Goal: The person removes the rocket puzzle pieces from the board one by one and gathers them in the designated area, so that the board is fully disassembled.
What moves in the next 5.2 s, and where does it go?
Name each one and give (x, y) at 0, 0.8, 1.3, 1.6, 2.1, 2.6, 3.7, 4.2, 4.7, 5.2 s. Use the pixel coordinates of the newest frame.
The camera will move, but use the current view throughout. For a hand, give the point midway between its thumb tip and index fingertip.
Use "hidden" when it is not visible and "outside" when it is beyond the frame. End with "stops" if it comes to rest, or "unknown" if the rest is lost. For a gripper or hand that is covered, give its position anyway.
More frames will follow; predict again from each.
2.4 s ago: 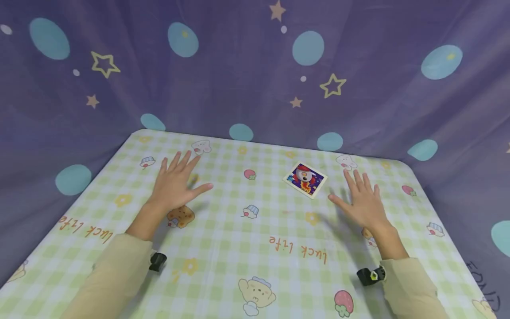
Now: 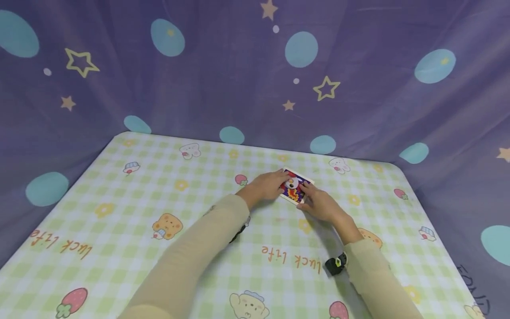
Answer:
square wooden puzzle board: (294, 188) (273, 196) (269, 203) (266, 210) (264, 224) stops
red and purple corner puzzle piece: (289, 175) (265, 182) (260, 190) (257, 196) (253, 211) stops
purple, white and red edge puzzle piece: (297, 180) (274, 186) (270, 192) (267, 199) (264, 212) stops
dark purple corner puzzle piece: (305, 183) (283, 188) (280, 193) (277, 200) (275, 212) stops
left hand: (282, 184) (261, 196) (258, 205) (255, 213) (251, 228) (251, 233) (248, 220) stops
right hand: (293, 195) (275, 202) (273, 209) (271, 216) (268, 231) (269, 235) (259, 236) stops

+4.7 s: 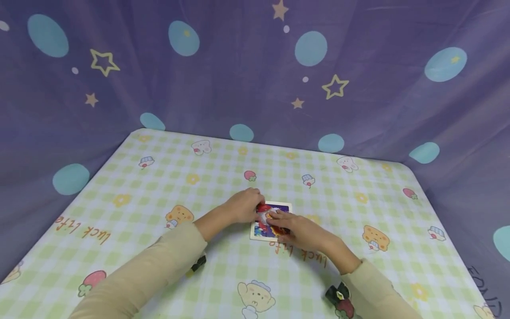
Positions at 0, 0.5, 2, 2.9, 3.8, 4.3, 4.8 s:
red and purple corner puzzle piece: (262, 207) (262, 207) (262, 206) (263, 205) (253, 204) (233, 200) (209, 199)
left hand: (255, 213) (255, 211) (256, 204) (257, 204) (245, 200) (226, 196) (201, 194)

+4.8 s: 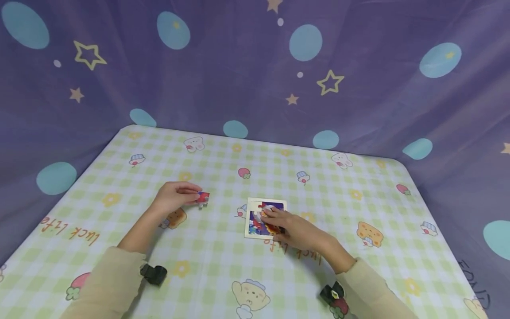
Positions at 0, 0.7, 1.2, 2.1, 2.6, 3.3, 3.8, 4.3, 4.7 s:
red and purple corner puzzle piece: (202, 198) (194, 196) stops
left hand: (194, 193) (187, 190) (184, 190) (187, 187) (214, 186) (252, 197) (259, 203) stops

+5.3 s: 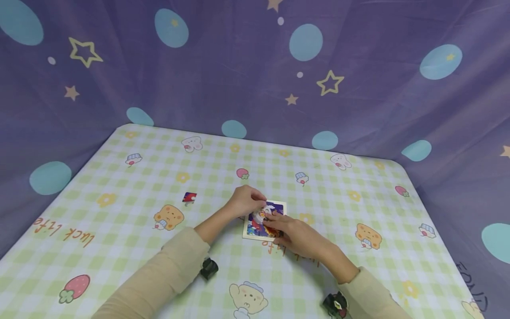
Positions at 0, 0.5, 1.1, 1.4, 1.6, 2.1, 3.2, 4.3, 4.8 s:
purple, white and red edge puzzle piece: (269, 207) (269, 207) (269, 206) (268, 203) (266, 202) (252, 199) (213, 199) stops
left hand: (260, 202) (262, 202) (262, 201) (260, 200) (257, 199) (243, 195) (203, 194) stops

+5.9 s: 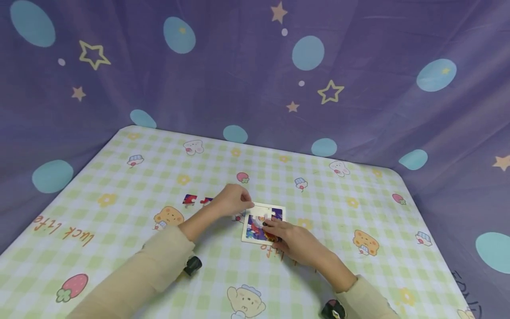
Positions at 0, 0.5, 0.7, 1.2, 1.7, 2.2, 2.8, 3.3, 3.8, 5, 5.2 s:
dark purple corner puzzle piece: (277, 213) (277, 213) (277, 213) (277, 213) (279, 213) (279, 212) (279, 212) (279, 211) (278, 212) (272, 205) (267, 204)
left hand: (246, 204) (264, 211) (269, 214) (272, 213) (270, 210) (270, 209) (269, 208) (269, 208) (267, 209) (262, 200) (256, 199)

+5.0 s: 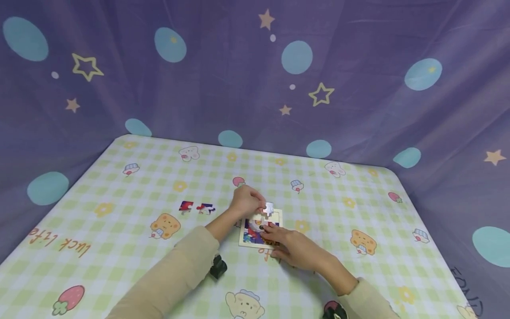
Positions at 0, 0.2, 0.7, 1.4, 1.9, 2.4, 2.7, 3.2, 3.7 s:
dark purple corner puzzle piece: (268, 208) (262, 207) (236, 208) (226, 208) stops
left hand: (258, 204) (252, 202) (229, 201) (218, 202) (218, 200) (237, 210) (245, 222) stops

